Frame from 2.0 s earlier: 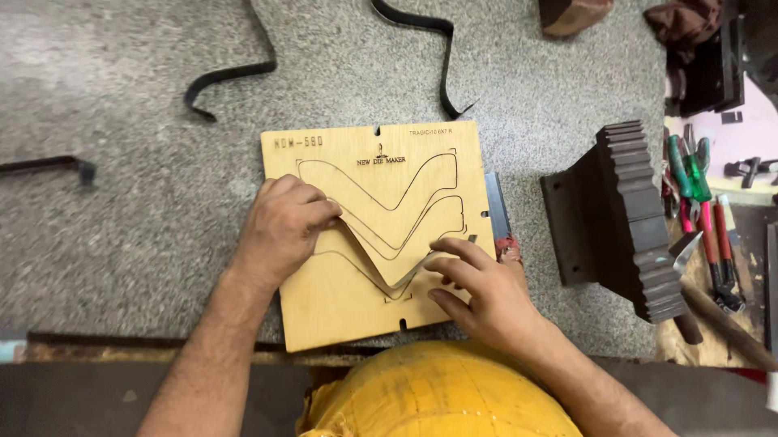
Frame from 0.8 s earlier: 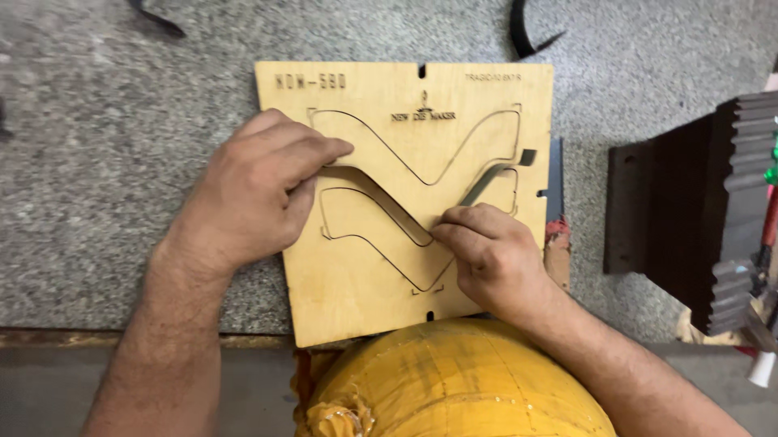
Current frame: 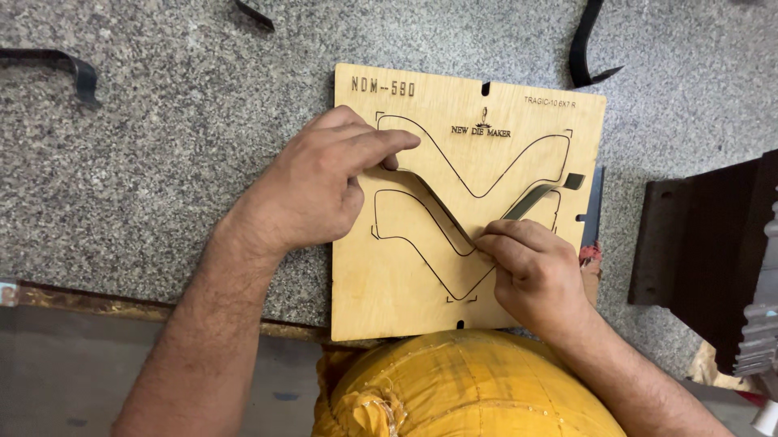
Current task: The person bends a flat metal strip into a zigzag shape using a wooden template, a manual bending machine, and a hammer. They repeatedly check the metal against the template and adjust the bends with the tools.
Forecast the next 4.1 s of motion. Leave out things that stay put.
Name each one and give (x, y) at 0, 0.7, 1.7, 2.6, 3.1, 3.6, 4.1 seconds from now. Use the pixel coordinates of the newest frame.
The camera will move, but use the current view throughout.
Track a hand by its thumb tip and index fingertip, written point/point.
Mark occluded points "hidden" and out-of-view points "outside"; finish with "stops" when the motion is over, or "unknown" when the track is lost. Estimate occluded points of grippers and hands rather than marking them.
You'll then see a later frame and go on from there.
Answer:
V-shaped bent metal strip: (474, 245) (468, 242) (754, 370) outside outside outside outside
left hand: (351, 177)/(410, 141) (356, 186)/(440, 142) outside outside outside outside outside
right hand: (501, 252)/(481, 238) (495, 248)/(478, 240) (690, 414)/(673, 391) outside outside outside outside

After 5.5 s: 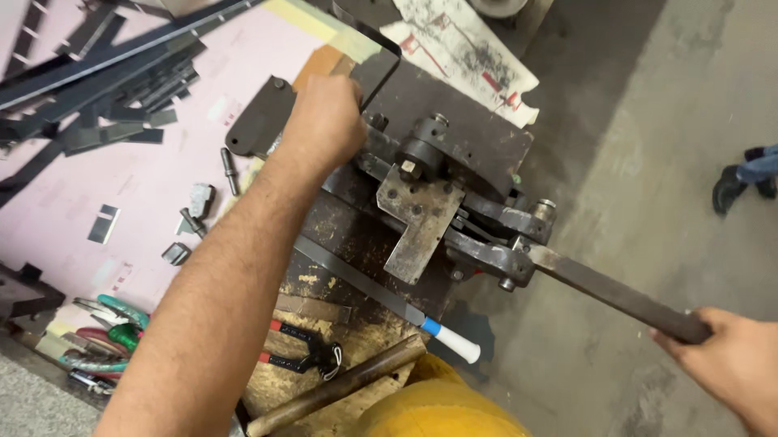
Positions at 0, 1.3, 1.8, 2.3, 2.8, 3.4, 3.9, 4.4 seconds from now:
V-shaped bent metal strip: (396, 53) (390, 45) (353, 179) outside outside outside outside outside
bending machine lever handle: (644, 310) (641, 308) (562, 314) stops
left hand: (346, 123)/(353, 117) (350, 110)/(354, 104) (261, 274)/(273, 267) outside outside outside outside outside
right hand: (656, 336)/(688, 340) (644, 337)/(658, 326) (519, 313)/(536, 279) outside outside outside outside outside

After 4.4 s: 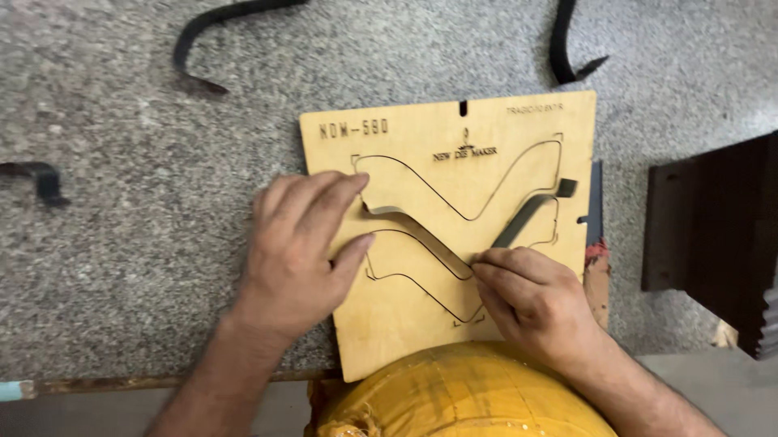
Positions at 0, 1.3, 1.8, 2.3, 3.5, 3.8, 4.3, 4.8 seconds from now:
V-shaped bent metal strip: (469, 271) (474, 270) (471, 253) (478, 253) outside outside outside outside
left hand: (372, 238)/(364, 175) (360, 229)/(343, 171) (374, 232)/(366, 191) (391, 225)/(390, 209) outside outside outside/(763, 392) outside/(760, 367)
right hand: (478, 280)/(475, 263) (486, 289)/(483, 270) (482, 294)/(480, 271) (485, 292)/(480, 270) outside outside (763, 330)/outside (771, 331)/outside

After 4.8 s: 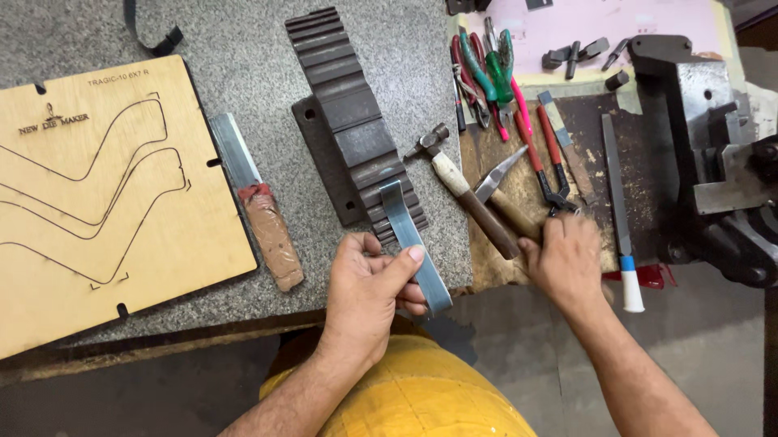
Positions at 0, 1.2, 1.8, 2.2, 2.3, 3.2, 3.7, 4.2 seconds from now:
V-shaped bent metal strip: (435, 295) (446, 288) (445, 288) (444, 280) (445, 286) (304, 344) (110, 275) (102, 296)
cross-peen hammer with wooden handle: (523, 221) (492, 302) (505, 319) (492, 300) (493, 306) (536, 233) (456, 249) (456, 249)
wooden template board: (85, 204) (85, 204) (85, 204) (85, 204) (85, 204) (85, 204) (85, 204) (120, 217)
left hand: (413, 248)/(384, 246) (424, 241)/(395, 241) (425, 240)/(396, 238) (422, 238)/(393, 236) (421, 237)/(393, 235) (252, 299)/(255, 275) (50, 283)/(45, 253) outside
right hand: (525, 241)/(545, 224) (484, 360)/(510, 299) (488, 364)/(515, 298) (490, 363)/(512, 294) (489, 363)/(511, 294) (539, 270)/(553, 232) (478, 278)/(484, 265) (211, 291)/(215, 250)

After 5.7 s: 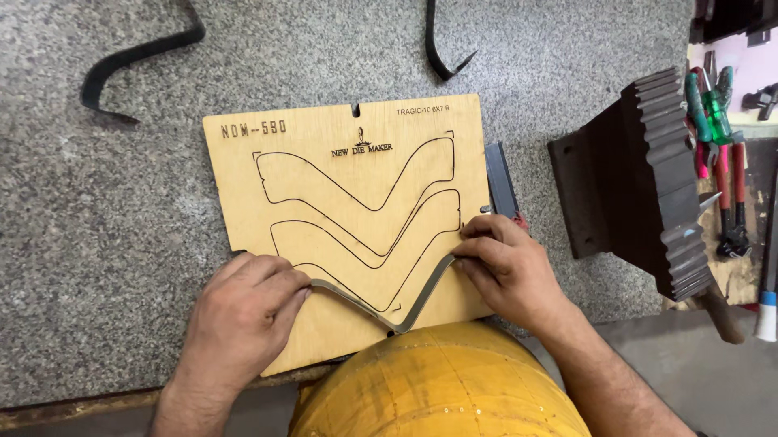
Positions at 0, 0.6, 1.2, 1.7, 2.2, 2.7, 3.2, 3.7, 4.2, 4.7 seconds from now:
V-shaped bent metal strip: (401, 329) (399, 331) (402, 337) (394, 333) (384, 237) (328, 65) stops
zigzag metal strip with hooked ends: outside outside outside outside outside outside outside (171, 258) (394, 284) (445, 266)
left hand: (305, 291)/(303, 278) (305, 292)/(300, 275) (309, 297)/(304, 277) (142, 313)/(116, 298) (217, 319)/(198, 301) (171, 315)/(148, 296) outside (173, 279)/(167, 256) (388, 292)/(398, 264) (414, 264)/(428, 261)
right hand: (463, 263)/(460, 248) (462, 264)/(459, 248) (465, 270)/(461, 246) (457, 270)/(454, 256) (483, 219)/(487, 206) (461, 151)/(471, 116) (463, 253)/(464, 240) (466, 264)/(468, 255) (502, 266)/(504, 255) (494, 268)/(496, 257)

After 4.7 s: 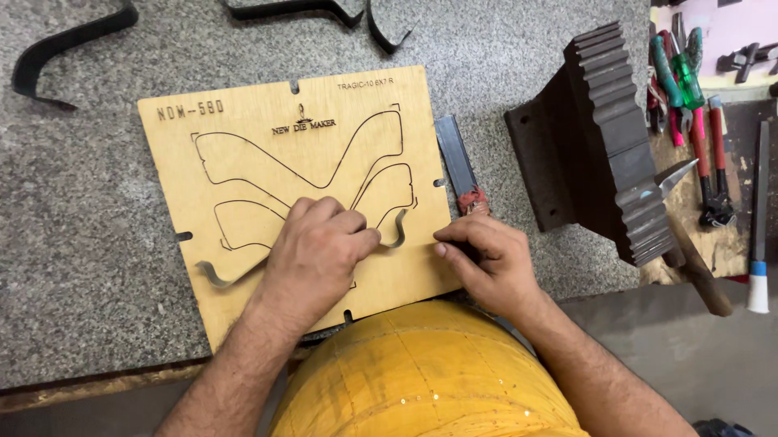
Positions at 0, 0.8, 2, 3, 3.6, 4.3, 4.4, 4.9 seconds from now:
zigzag metal strip with hooked ends: (382, 246) (321, 202) (307, 194) (174, 237) (185, 234) (145, 258) (142, 251) (204, 215)
left hand: (355, 245)/(370, 242) (302, 246)/(297, 218) (296, 238)/(290, 217) (220, 286)/(182, 239) (226, 288)/(177, 238) (214, 291)/(142, 259) (215, 290)/(144, 258) (218, 296)/(153, 261)
right hand: (440, 245)/(442, 234) (428, 241)/(427, 230) (423, 241)/(424, 228) (391, 245)/(393, 199) (399, 249)/(403, 210) (418, 259)/(433, 234) (416, 259)/(438, 226) (406, 263)/(433, 201)

